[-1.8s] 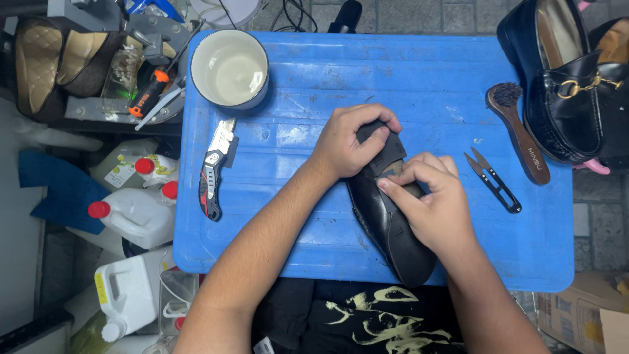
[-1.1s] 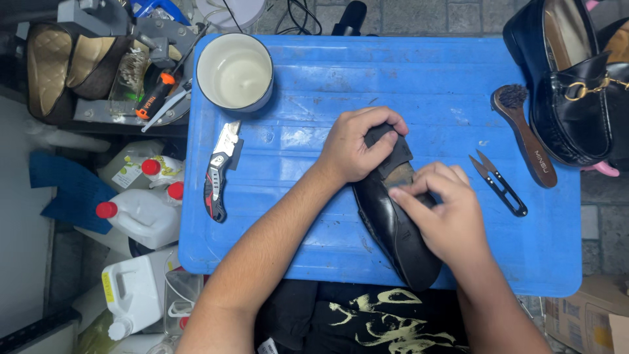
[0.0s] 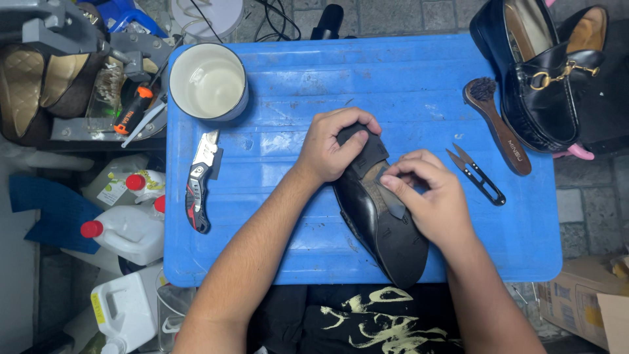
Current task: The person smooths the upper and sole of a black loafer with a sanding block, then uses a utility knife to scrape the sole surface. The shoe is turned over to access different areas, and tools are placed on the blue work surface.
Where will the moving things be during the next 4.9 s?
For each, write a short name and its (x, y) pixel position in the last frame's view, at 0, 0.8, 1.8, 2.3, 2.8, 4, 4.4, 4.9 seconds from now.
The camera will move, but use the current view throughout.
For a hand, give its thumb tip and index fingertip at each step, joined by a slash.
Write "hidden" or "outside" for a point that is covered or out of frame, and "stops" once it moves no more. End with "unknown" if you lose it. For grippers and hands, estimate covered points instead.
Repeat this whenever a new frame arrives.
black loafer with worn tan sole patch: (379, 205) (377, 175) (387, 190) (386, 187) (390, 191) (385, 194) stops
small gray sandpaper piece: (393, 202) (432, 171) (404, 173) (395, 173) (405, 153) (395, 147) (387, 153) (374, 163)
left hand: (364, 136)/(373, 129) (364, 179)/(340, 135) (364, 196)/(364, 140) (364, 191)/(364, 139) (363, 194)/(362, 141) (367, 189)/(352, 135) (367, 189)/(352, 132) (366, 191)/(354, 130)
right hand: (385, 183)/(387, 174) (434, 170)/(432, 154) (418, 193)/(406, 180) (414, 195)/(397, 179) (415, 183)/(401, 171) (388, 174)/(386, 165) (390, 170)/(388, 160) (383, 185)/(381, 176)

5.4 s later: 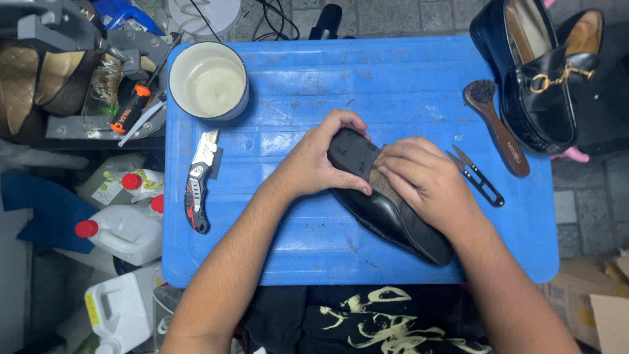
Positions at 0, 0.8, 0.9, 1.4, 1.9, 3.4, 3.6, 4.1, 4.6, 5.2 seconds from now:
black loafer with worn tan sole patch: (385, 199) (390, 196) (391, 198) (392, 199) (392, 200) (371, 157) (362, 155) (381, 158) (376, 156) (381, 142)
small gray sandpaper piece: (389, 166) (404, 166) (391, 154) (387, 157) (386, 157) (407, 123) (407, 122) (423, 135) (412, 136) (420, 131)
left hand: (370, 197)/(362, 127) (370, 196)/(364, 126) (370, 196)/(364, 126) (372, 198)/(367, 126) (375, 196)/(371, 123) (394, 182)/(351, 105) (379, 161)/(342, 88) (365, 152)/(363, 86) (352, 136)/(356, 86) (358, 137)/(340, 95)
right hand: (384, 179)/(382, 168) (409, 195)/(403, 184) (395, 182)/(389, 172) (396, 187)/(391, 177) (395, 186)/(391, 175) (419, 117)/(409, 111) (419, 122)/(411, 116) (437, 145)/(433, 138) (421, 150)/(413, 143) (409, 148)/(410, 131)

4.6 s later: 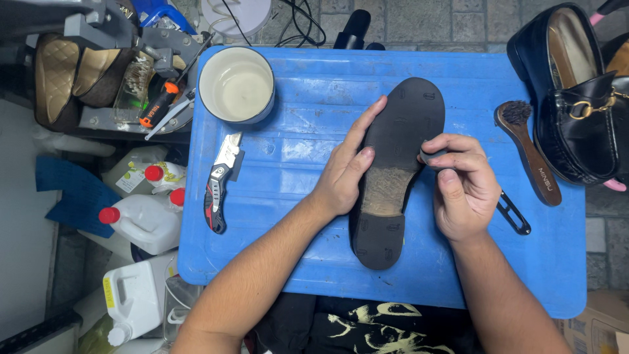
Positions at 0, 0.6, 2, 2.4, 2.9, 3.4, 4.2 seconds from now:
black loafer with worn tan sole patch: (395, 173) (401, 159) (403, 149) (404, 148) (402, 150) stops
small gray sandpaper piece: (434, 155) (443, 151) (440, 120) (436, 123) (438, 123) hidden hidden
left hand: (372, 152)/(380, 100) (378, 152)/(363, 109) (421, 188)/(386, 115) (420, 187)/(384, 116) (418, 186)/(382, 115) (415, 186)/(384, 113) (421, 191)/(392, 112)
right hand: (443, 170)/(434, 162) (430, 167)/(432, 150) (429, 148)/(425, 133) (427, 154)/(422, 138) (427, 151)/(424, 137) (412, 170)/(408, 151) (425, 162)/(421, 148)

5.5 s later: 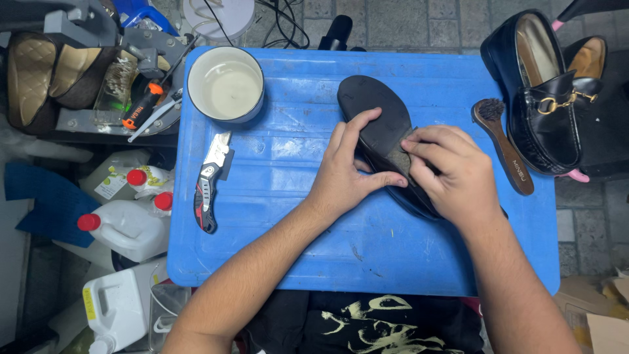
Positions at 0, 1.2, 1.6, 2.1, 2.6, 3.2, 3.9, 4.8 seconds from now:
black loafer with worn tan sole patch: (389, 149) (392, 149) (391, 150) (397, 150) (400, 152) (400, 134) (391, 141) (391, 150)
small gray sandpaper piece: hidden hidden hidden (398, 154) (393, 154) (429, 163) (470, 174) (471, 174)
left hand: (404, 185)/(376, 111) (406, 185)/(377, 108) (403, 183)/(376, 111) (398, 189)/(376, 119) (396, 189)/(379, 118) (395, 179)/(366, 122) (374, 145)/(354, 127) (371, 151)/(347, 103)
right hand: (409, 160)/(406, 148) (407, 184)/(401, 165) (412, 181)/(404, 166) (413, 159)/(408, 148) (412, 160)/(402, 150) (455, 177)/(467, 165) (445, 177)/(462, 167) (443, 178)/(461, 166)

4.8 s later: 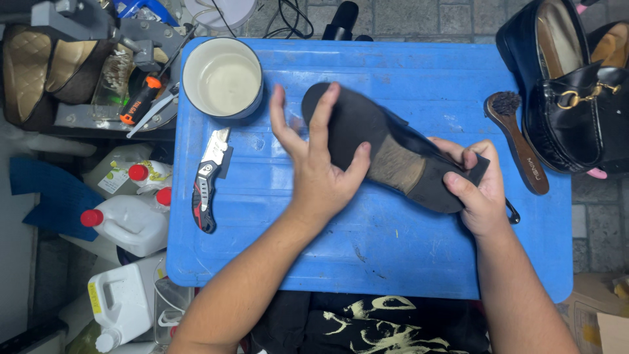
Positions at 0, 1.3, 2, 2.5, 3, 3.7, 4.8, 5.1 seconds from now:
black loafer with worn tan sole patch: (388, 149) (395, 150) (395, 150) (404, 141) (379, 142) (373, 140) (382, 146) (382, 146)
small gray sandpaper piece: (477, 169) (466, 200) hidden hidden (427, 199) stops
red and black folding utility knife: (207, 179) (207, 179) (400, 211) (466, 183) (403, 170) stops
black thread snips: (512, 213) (512, 213) (512, 213) (501, 196) (493, 183) (423, 200) (440, 132) (443, 132)
small dark sandpaper piece: (225, 163) (225, 163) (225, 163) (225, 163) (225, 163) (225, 163) (213, 150) (239, 125)
left hand: (368, 147)/(341, 97) (296, 149)/(284, 126) (408, 227)/(389, 196) (404, 213)/(411, 169) (345, 184)/(359, 135) (348, 176)/(355, 129) (221, 158)/(216, 140) (239, 141)/(237, 125)
right hand: (446, 174)/(466, 161) (448, 196)/(479, 177) (423, 191)/(482, 174) (457, 172)/(455, 144) (482, 194)/(506, 176) (405, 208)/(411, 191) (435, 129)/(426, 130) (421, 138)/(427, 133)

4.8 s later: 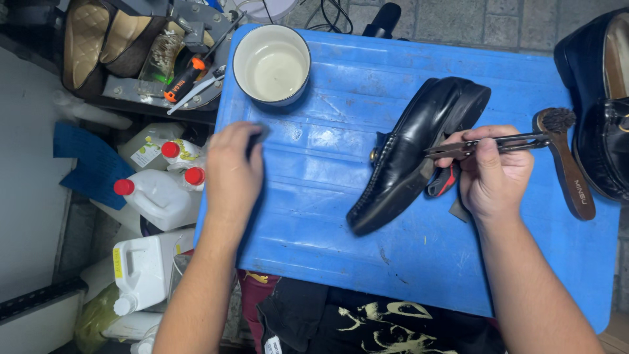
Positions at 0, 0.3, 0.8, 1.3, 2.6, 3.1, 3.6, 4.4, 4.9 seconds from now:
black loafer with worn tan sole patch: (417, 153) (417, 153) (417, 153) (417, 153) (404, 155) stops
black thread snips: (487, 146) (490, 146) (490, 148) (492, 146) (470, 177) stops
small dark sandpaper piece: (258, 135) (286, 114) (286, 113) (292, 115) stops
left hand: (260, 145)/(258, 126) (279, 130)/(280, 115) (279, 121)/(275, 114) (410, 216)/(400, 157) (381, 186)/(402, 137) stops
right hand: (483, 142)/(472, 142) (466, 149)/(473, 146) (469, 150)/(474, 146) (469, 148)/(477, 141) (428, 175)/(439, 164) stops

